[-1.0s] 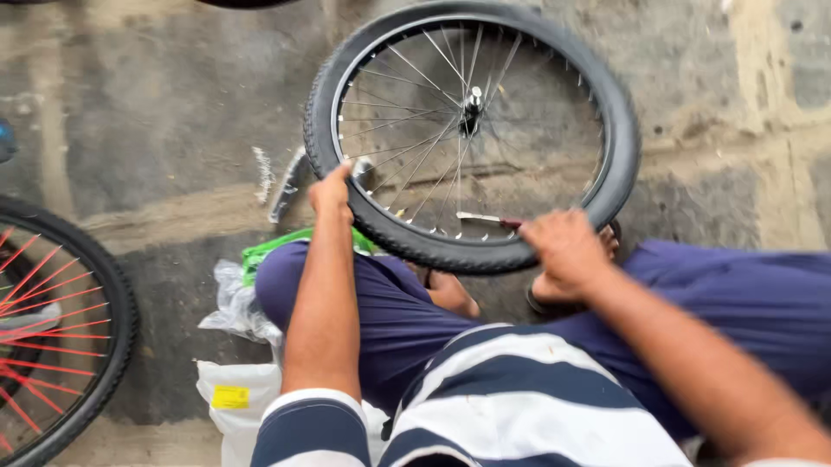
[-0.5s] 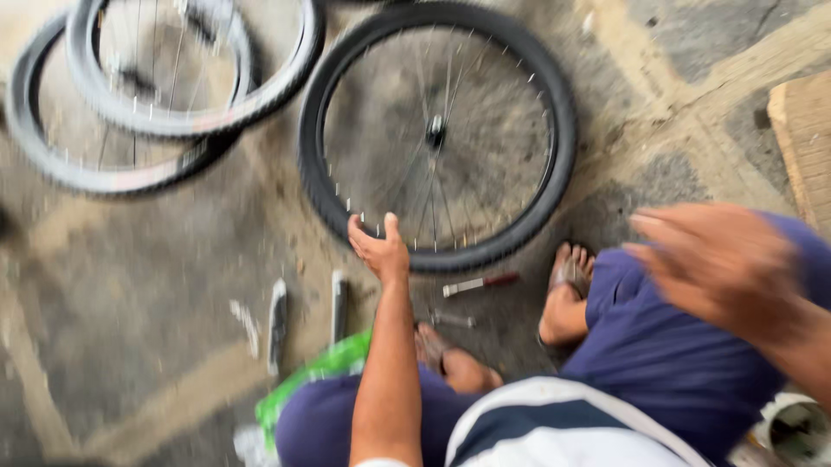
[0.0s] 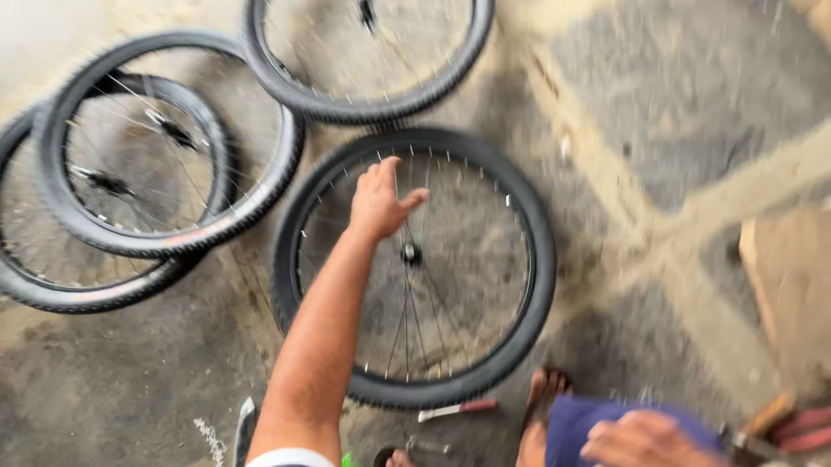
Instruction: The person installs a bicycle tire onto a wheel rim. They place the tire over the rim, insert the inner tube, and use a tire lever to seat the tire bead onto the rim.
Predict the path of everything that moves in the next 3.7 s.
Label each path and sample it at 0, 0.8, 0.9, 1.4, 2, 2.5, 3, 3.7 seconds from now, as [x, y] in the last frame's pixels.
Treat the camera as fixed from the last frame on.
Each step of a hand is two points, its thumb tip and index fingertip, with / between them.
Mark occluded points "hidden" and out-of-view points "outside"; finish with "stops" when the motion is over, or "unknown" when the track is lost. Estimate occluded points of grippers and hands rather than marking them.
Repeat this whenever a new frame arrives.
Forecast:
left hand: [438, 190]/[400, 148] outside outside [584, 382]/[497, 336] outside outside outside outside
right hand: outside/[586, 452] outside outside outside outside outside outside outside

